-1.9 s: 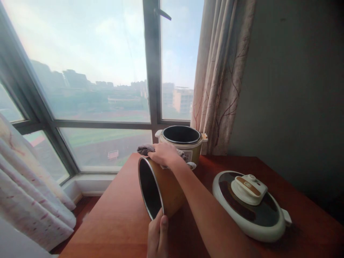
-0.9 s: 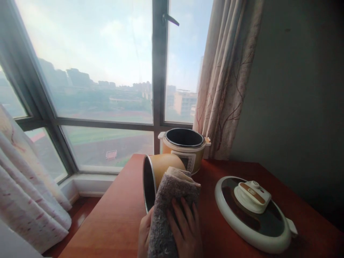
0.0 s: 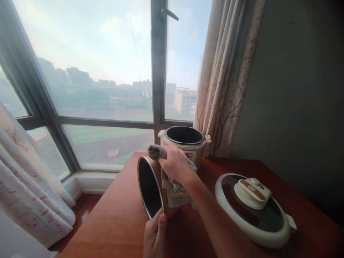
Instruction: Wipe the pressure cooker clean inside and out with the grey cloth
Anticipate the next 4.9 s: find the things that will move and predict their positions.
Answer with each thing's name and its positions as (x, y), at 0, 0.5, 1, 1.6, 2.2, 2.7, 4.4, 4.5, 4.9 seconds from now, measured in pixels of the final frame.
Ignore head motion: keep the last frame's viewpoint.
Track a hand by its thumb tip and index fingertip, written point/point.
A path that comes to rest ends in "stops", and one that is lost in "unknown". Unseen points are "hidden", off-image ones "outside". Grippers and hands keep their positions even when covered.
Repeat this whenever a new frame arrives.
golden inner pot with black lining: (159, 188) (159, 189) (155, 176) (154, 178) (157, 192) (151, 191) hidden (164, 191) (151, 170)
grey cloth: (173, 179) (171, 164) (171, 188) (173, 190) (162, 160) (162, 162) (169, 165) (169, 165) (170, 178)
left hand: (166, 213)/(175, 209) (167, 221)/(174, 217) (164, 209)/(167, 215) (165, 200)/(171, 202) (169, 230)/(176, 215) (166, 218)/(173, 212) unknown
right hand: (159, 155)/(159, 154) (157, 160)/(157, 153) (170, 215)/(166, 189) (171, 210)/(170, 184) (155, 166)/(153, 154) (158, 177)/(155, 157) (155, 155)/(155, 156) (155, 156)/(155, 156) (162, 199)/(160, 174)

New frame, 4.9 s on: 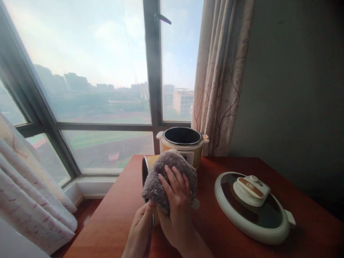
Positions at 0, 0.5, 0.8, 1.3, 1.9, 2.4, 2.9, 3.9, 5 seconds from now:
golden inner pot with black lining: (149, 172) (153, 176) (160, 203) (156, 201) (152, 199) (159, 175) (158, 182) (156, 196) (162, 198)
grey cloth: (167, 179) (169, 191) (162, 164) (160, 163) (167, 173) (173, 204) (168, 169) (166, 164) (170, 171)
left hand: (157, 201)/(162, 210) (153, 189)/(162, 190) (150, 208)/(160, 208) unknown
right hand: (160, 200)/(157, 176) (164, 217)/(160, 191) (154, 172)/(149, 162) (153, 159)/(152, 159) (165, 195)/(158, 170) (170, 230)/(167, 206) (162, 170)/(157, 158) (163, 181)/(158, 160) (161, 166)/(159, 158)

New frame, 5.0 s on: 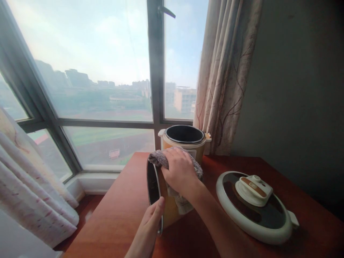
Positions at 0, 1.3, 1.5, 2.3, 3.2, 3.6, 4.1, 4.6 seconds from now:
golden inner pot with black lining: (164, 196) (162, 175) (158, 174) (161, 189) (160, 175) (154, 170) (152, 187) (152, 172)
grey cloth: (173, 169) (174, 198) (175, 186) (176, 180) (175, 200) (170, 180) (166, 162) (166, 196)
left hand: (163, 198)/(174, 197) (157, 194)/(166, 196) (160, 200)/(169, 202) (171, 225)/(174, 217) (158, 198)/(165, 202) (153, 202)/(160, 203) (159, 205)/(165, 212) (146, 200)/(151, 197)
right hand: (163, 164)/(162, 155) (169, 222)/(170, 197) (173, 203)/(171, 181) (163, 158)/(161, 155) (172, 224)/(167, 203) (168, 198)/(161, 177) (159, 175)/(157, 158) (156, 222)/(152, 200)

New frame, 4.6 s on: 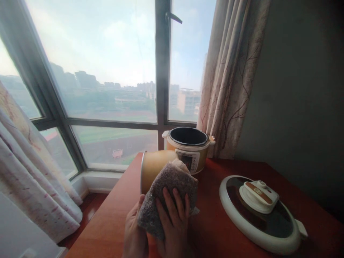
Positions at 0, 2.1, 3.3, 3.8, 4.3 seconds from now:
golden inner pot with black lining: (155, 172) (158, 197) hidden (152, 203) (154, 202)
grey cloth: (169, 196) (193, 174) (184, 201) (182, 187) (187, 189)
left hand: (149, 200)/(154, 197) (135, 204)/(141, 195) unknown
right hand: (158, 223)/(155, 200) (181, 162)/(174, 152) (175, 220)/(171, 197) (178, 185)/(177, 165) (184, 180)/(187, 163)

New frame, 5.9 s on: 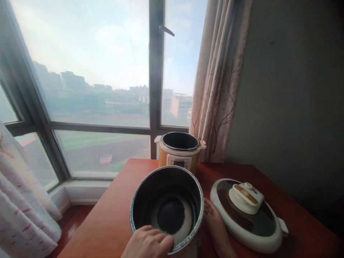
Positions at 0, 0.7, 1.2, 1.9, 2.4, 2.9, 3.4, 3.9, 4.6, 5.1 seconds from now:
golden inner pot with black lining: hidden (172, 210) (172, 207) (177, 168) (180, 129) (181, 134) (180, 139) (180, 142) (179, 147) (180, 149)
pressure cooker body: (180, 152) (180, 152) (180, 152) (180, 152) (180, 152) (180, 152) (180, 152) (178, 158) (180, 169) (179, 172)

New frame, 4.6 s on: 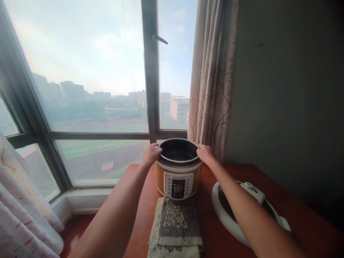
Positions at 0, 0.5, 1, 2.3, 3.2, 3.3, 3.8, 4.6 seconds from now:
white and brown cooker lid: (247, 211) (247, 211) (249, 213) (224, 163) (173, 151) (174, 152) stops
left hand: (160, 149)/(160, 146) (159, 151)/(159, 148) (157, 152)/(158, 150) (151, 151)/(153, 149) stops
right hand: (199, 150)/(197, 150) (201, 151)/(197, 150) (233, 183)/(233, 178) (222, 138)/(221, 139) (166, 136)/(172, 136) (168, 136)/(175, 137) stops

